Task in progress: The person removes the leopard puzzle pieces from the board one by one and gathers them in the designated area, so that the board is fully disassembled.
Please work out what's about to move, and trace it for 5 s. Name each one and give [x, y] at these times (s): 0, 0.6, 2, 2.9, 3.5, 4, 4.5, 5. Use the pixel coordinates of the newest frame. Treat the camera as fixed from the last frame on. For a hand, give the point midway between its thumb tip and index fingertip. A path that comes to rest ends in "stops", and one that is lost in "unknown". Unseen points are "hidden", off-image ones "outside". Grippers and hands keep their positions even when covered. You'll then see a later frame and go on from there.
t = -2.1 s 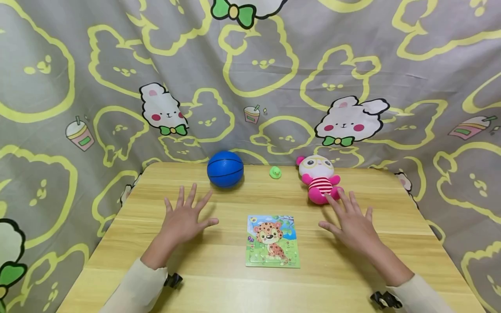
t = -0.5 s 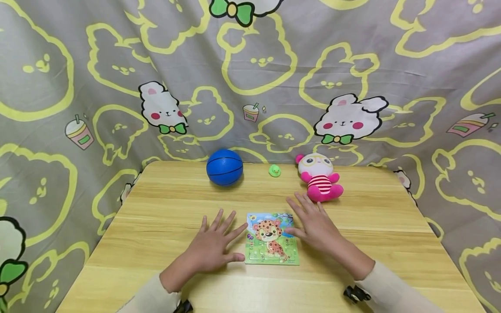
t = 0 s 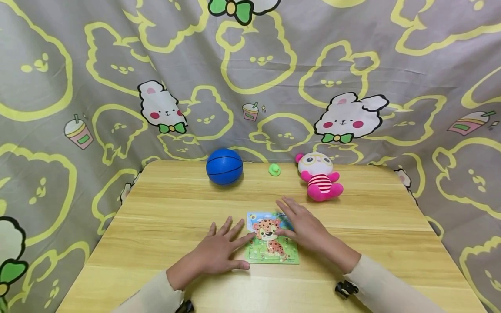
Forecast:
right hand: [277, 218] [267, 220] [258, 221] [256, 221] [256, 218] [256, 216] stops

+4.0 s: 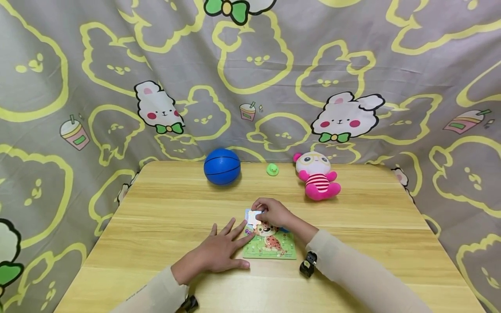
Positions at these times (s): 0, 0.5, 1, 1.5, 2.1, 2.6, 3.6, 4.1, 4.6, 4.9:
puzzle piece with sky and leopard ear: [254, 217] [254, 217] [253, 216] [258, 215] [271, 216] [284, 218] [305, 218] stops
right hand: [254, 216] [253, 215] [254, 213] [259, 210] [271, 212] [284, 214] [305, 213] stops

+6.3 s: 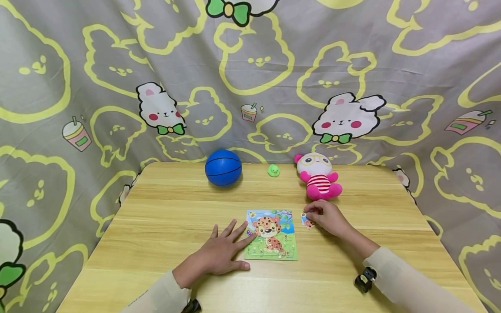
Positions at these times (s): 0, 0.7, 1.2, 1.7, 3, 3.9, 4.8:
right hand: [307, 215] [292, 216] [276, 218] [264, 223] [261, 225] [262, 221] [266, 216]

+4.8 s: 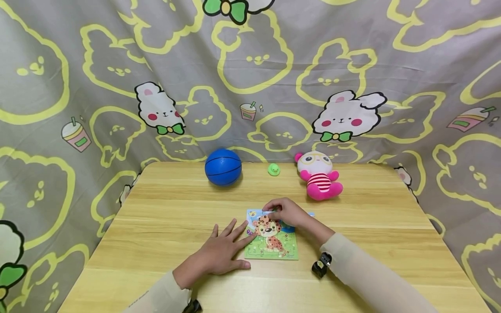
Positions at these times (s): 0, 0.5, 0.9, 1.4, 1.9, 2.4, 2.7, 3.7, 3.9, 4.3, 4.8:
puzzle piece with spotted leopard forehead: [268, 218] [269, 218] [268, 219] [268, 218] [270, 217] [281, 216] [287, 218] [321, 218] [325, 218] stops
left hand: [255, 250] [270, 254] unknown
right hand: [266, 215] [266, 215] [266, 215] [267, 213] [269, 211] [280, 212] [288, 213] [322, 212] [326, 212] stops

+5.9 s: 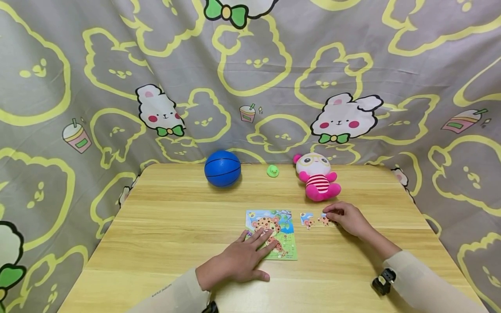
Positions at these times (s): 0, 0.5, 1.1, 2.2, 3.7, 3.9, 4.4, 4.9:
right hand: [327, 214] [326, 214] [321, 212] [291, 220] [277, 229] stops

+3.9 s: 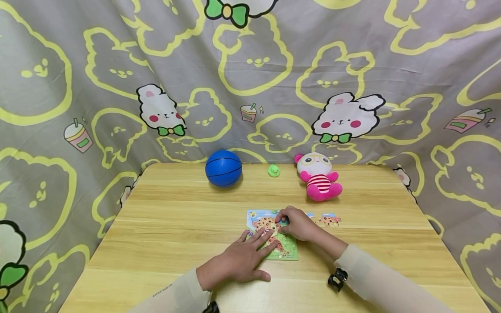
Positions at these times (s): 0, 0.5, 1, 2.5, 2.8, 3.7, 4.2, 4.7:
blue and green puzzle piece: [284, 221] [283, 220] [284, 219] [284, 217] [285, 217] [302, 220] [315, 220] [331, 220]
right hand: [278, 229] [278, 229] [277, 226] [278, 217] [280, 216] [297, 218] [312, 215] [327, 214]

